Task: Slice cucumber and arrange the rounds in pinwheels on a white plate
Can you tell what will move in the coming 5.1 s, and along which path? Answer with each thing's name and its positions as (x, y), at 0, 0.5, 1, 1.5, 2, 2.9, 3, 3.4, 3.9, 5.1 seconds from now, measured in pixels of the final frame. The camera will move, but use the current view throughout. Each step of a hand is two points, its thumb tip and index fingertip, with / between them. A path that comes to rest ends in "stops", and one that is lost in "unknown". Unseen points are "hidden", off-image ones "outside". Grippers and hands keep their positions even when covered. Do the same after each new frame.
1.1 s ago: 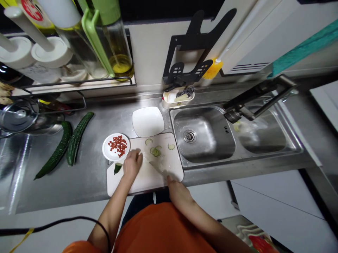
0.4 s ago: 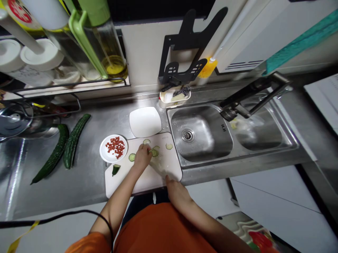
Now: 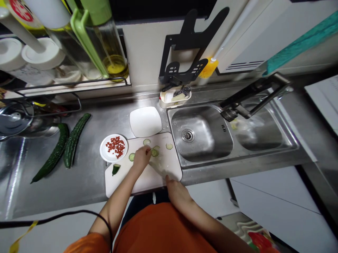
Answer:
thin cucumber slice: (149, 152) (145, 159) (145, 159) (145, 159) (145, 160) (136, 156) (135, 156) (133, 156) hidden (133, 157)
left hand: (150, 151)/(151, 151) (142, 159)/(144, 160) (141, 159)/(143, 159) (141, 159)/(143, 159) (142, 159)/(143, 161) (135, 157)/(135, 160) (132, 157)/(133, 160) (130, 157)/(130, 157) (142, 156)/(142, 155) (154, 155)/(155, 154)
right hand: (175, 186)/(167, 181) (177, 188)/(168, 182) (168, 179)/(162, 176) (166, 178)/(161, 175) (171, 183)/(164, 178) (176, 188)/(167, 181) stops

